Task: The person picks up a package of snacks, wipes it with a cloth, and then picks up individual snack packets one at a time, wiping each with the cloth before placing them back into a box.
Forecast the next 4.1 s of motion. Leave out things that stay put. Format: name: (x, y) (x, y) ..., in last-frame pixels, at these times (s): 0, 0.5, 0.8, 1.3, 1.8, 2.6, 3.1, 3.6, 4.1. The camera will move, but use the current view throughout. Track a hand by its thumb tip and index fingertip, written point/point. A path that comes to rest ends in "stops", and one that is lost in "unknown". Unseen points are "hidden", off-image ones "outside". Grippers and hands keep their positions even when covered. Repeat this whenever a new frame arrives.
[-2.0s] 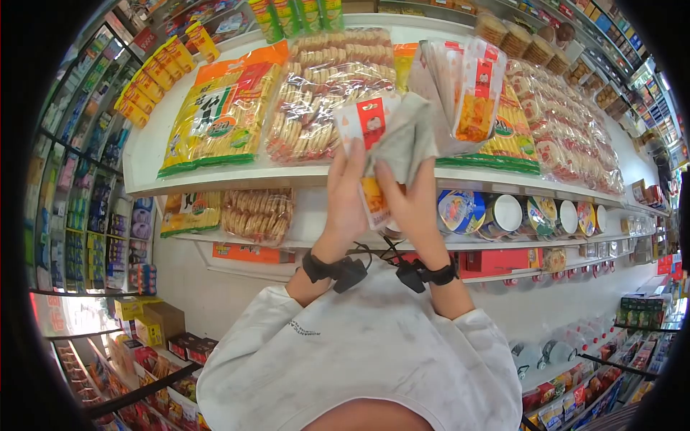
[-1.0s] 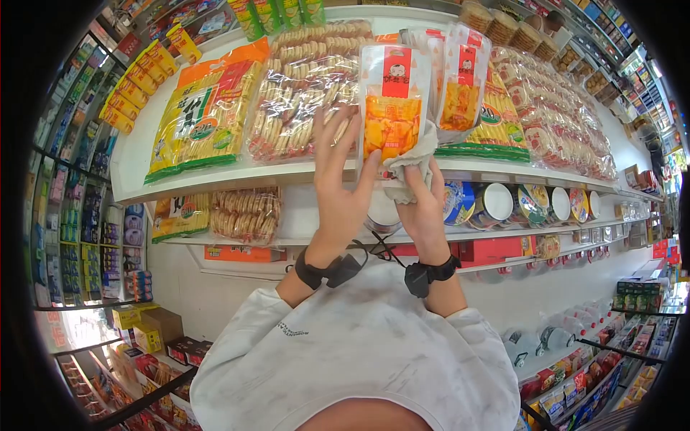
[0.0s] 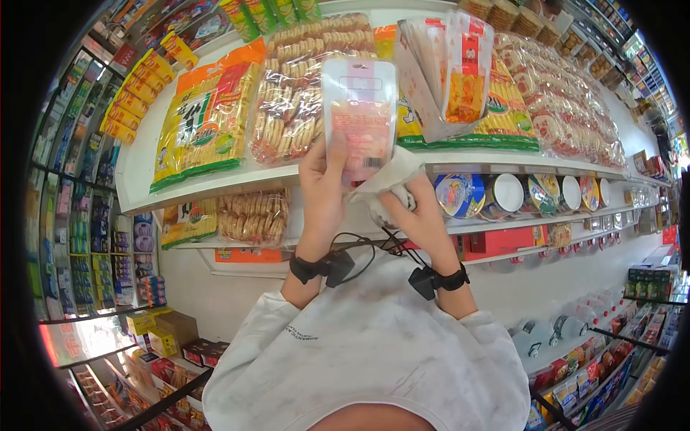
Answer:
grey wiping cloth: (390, 181) (403, 189) (410, 194) (413, 198) (415, 200) (433, 182) (444, 184) (468, 190) (513, 177)
white and orange snack packet: (359, 121) (386, 126) (396, 126) (401, 129) (402, 132) (367, 105) (345, 73) (339, 81) (339, 81)
white and orange snack packet: (468, 71) (468, 71) (468, 71) (468, 71) (468, 71) (468, 71) (468, 71) (469, 75) (465, 125)
left hand: (340, 136)/(356, 129) (365, 147)/(376, 145) (372, 152)/(385, 149) (378, 158)/(389, 149) (381, 158)/(391, 147) (347, 151)/(336, 126) (360, 103)/(355, 89) (464, 95)/(447, 79) (456, 148)/(450, 128)
right hand: (384, 189)/(387, 174) (389, 204)/(389, 180) (396, 210)/(398, 180) (403, 212)/(403, 176) (407, 213)/(406, 179) (423, 192)/(426, 177) (432, 196)/(432, 181) (458, 202)/(463, 182) (497, 186)/(493, 175)

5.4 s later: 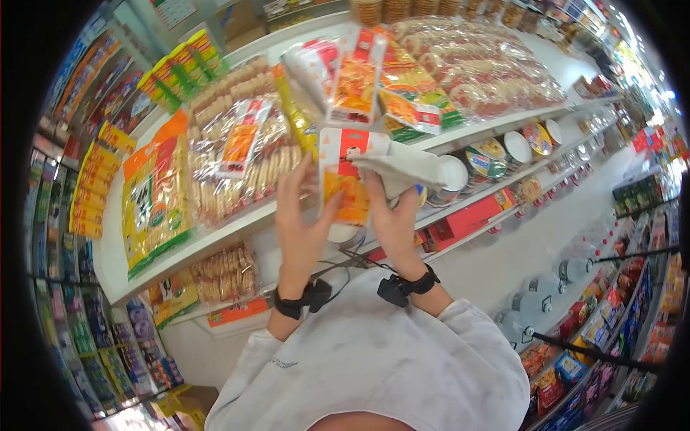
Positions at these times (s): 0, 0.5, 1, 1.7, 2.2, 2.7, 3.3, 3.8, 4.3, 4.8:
grey wiping cloth: (404, 170) (317, 191) (298, 203) (290, 226) (335, 205) (337, 189) (399, 167) (411, 119) (467, 125) (345, 187)
white and orange snack packet: (347, 178) (319, 249) (242, 176) (243, 185) (272, 198) (278, 164) (236, 124) (250, 140) (239, 141) (239, 141)
white and orange snack packet: (410, 111) (410, 111) (410, 111) (410, 111) (410, 111) (410, 111) (410, 111) (403, 105) (464, 86) (244, 191)
left hand: (331, 191)/(314, 161) (284, 216)/(306, 183) (229, 190)/(243, 167) (227, 191)/(238, 173) (274, 197)/(271, 184) (276, 189)/(264, 173) (231, 143)/(216, 137) (256, 157)/(252, 148) (294, 186)/(291, 166) (224, 188)/(225, 165)
right hand: (365, 180)/(369, 160) (306, 199)/(284, 174) (291, 230)/(275, 198) (317, 225)/(286, 184) (322, 219)/(318, 205) (316, 202)/(314, 188) (380, 180)/(386, 159) (417, 125)/(428, 104) (452, 131)/(461, 115) (313, 212)/(315, 166)

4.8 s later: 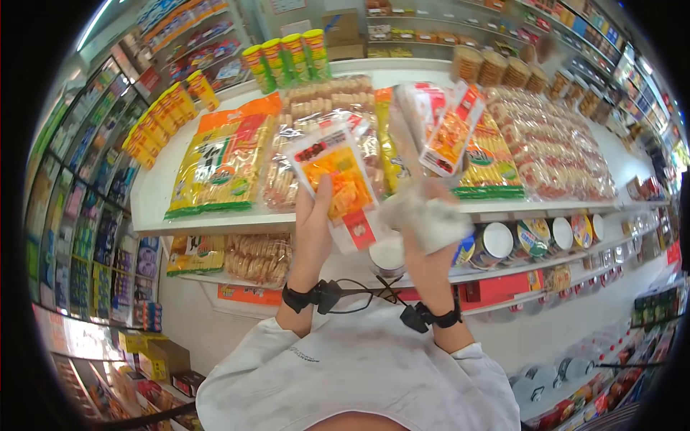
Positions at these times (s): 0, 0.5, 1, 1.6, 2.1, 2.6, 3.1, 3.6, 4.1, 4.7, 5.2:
grey wiping cloth: (426, 219) (372, 200) (370, 187) (392, 194) (444, 201) (458, 207) (386, 206) (415, 207) (408, 210) (442, 207) (477, 229)
white and orange snack packet: (337, 189) (357, 224) (345, 181) (324, 190) (343, 178) (410, 228) (374, 209) (334, 188) (382, 155) (355, 166) (357, 164)
left hand: (324, 179)/(328, 160) (324, 189)/(358, 180) (346, 195)/(358, 185) (304, 174)/(318, 161) (350, 192)/(350, 180) (376, 218)/(376, 178) (342, 201)/(358, 188) (288, 177)/(319, 155) (355, 178)/(366, 165) (356, 190)/(352, 169) (344, 182)/(346, 179)
right hand: (391, 230)/(408, 193) (356, 214)/(356, 174) (363, 203)/(363, 166) (373, 210)/(370, 202) (419, 203)/(419, 196) (418, 215)/(417, 203) (363, 214)/(376, 174) (398, 219)/(393, 207) (381, 214)/(389, 179) (418, 208)/(419, 200) (471, 219)/(473, 210)

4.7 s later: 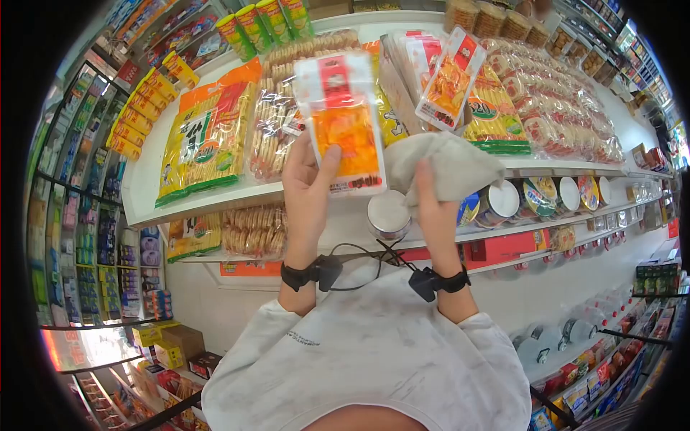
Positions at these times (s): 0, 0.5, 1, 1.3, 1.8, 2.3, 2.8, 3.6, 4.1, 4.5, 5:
grey wiping cloth: (444, 165) (485, 191) (453, 186) (447, 184) (421, 181) (406, 193) (393, 229) (383, 200) (462, 168) (496, 184) (468, 180)
white and orange snack packet: (342, 124) (344, 121) (299, 117) stops
white and orange snack packet: (451, 80) (451, 80) (451, 80) (451, 80) (451, 80) (451, 80) (451, 80) (451, 80) (451, 80) (453, 80) (431, 142)
left hand: (343, 152)/(338, 127) (330, 144)/(333, 139) (385, 156)/(387, 127) (400, 197)/(398, 185) (398, 197)/(401, 174) (390, 194)/(390, 169) (382, 187)/(376, 152) (358, 194)/(373, 169) (416, 126)/(409, 115) (434, 113)/(416, 108) (399, 195)/(392, 157)
right hand: (417, 168)/(418, 158) (479, 179)/(480, 169) (455, 192)/(450, 176) (449, 183)/(447, 168) (422, 187)/(444, 164) (420, 199)/(435, 181) (408, 224)/(408, 190) (400, 219)/(401, 186) (472, 187)/(466, 177) (500, 205)/(509, 190) (444, 186)/(440, 171)

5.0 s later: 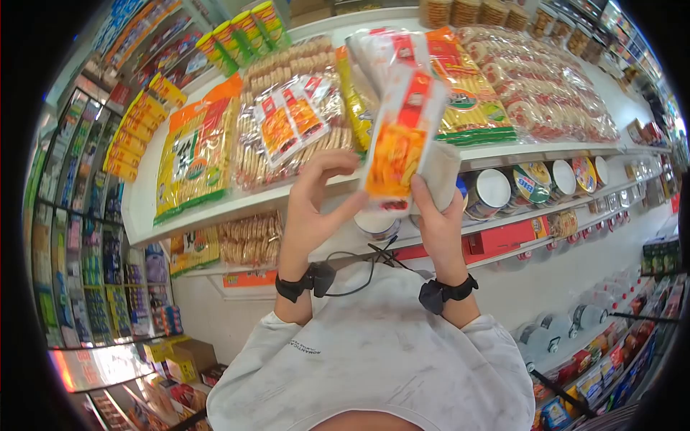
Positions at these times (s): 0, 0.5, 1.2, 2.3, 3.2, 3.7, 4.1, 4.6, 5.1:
grey wiping cloth: (440, 172) (373, 189) (347, 142) (304, 169) (280, 205) (359, 179) (342, 178) (381, 175) (382, 172)
white and orange snack packet: (402, 138) (315, 172) (350, 222) (304, 126) (225, 159) (311, 128) (272, 154) (282, 135) (346, 175)
left hand: (365, 196)/(355, 159) (295, 173)/(310, 144) (299, 188)/(348, 152) (258, 179)/(297, 142) (203, 175)/(215, 154) (276, 162)/(273, 135) (257, 153)/(286, 135) (294, 153)/(295, 140) (346, 205)/(349, 187)
right hand: (414, 182)/(410, 167) (356, 210)/(350, 193) (343, 178)/(342, 134) (306, 215)/(290, 165) (300, 252)/(268, 215) (344, 200)/(336, 156) (331, 201)/(329, 167) (381, 169)/(380, 164) (366, 164)/(370, 161)

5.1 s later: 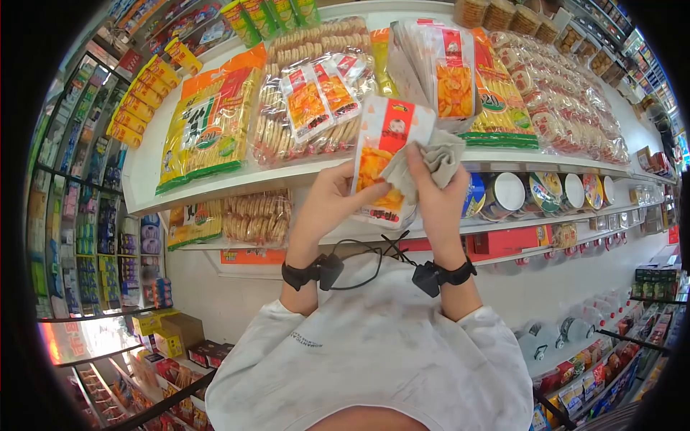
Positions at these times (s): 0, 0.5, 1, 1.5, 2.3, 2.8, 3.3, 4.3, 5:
grey wiping cloth: (427, 162) (485, 142) (390, 124) (394, 132) (386, 178) (430, 159) (461, 170) (458, 150) (394, 102)
white and orange snack packet: (386, 159) (356, 119) (446, 140) (447, 149) (329, 61) (329, 79) stops
white and orange snack packet: (454, 75) (454, 75) (454, 75) (454, 75) (454, 75) (454, 75) (446, 70) (335, 140) (382, 197)
left hand: (383, 190)/(386, 172) (363, 154)/(356, 129) (423, 196)/(441, 165) (427, 203)/(442, 175) (307, 77)/(305, 71) (436, 84)/(419, 75) (433, 81)/(416, 76) (323, 128)/(334, 105) (352, 142)/(385, 123)
right hand: (413, 151)/(414, 149) (489, 150)/(494, 136) (464, 168)/(436, 140) (467, 173)/(443, 143) (408, 168)/(388, 166) (456, 156)/(431, 144) (496, 175)/(479, 156) (442, 159)/(448, 136) (380, 146)/(380, 94)

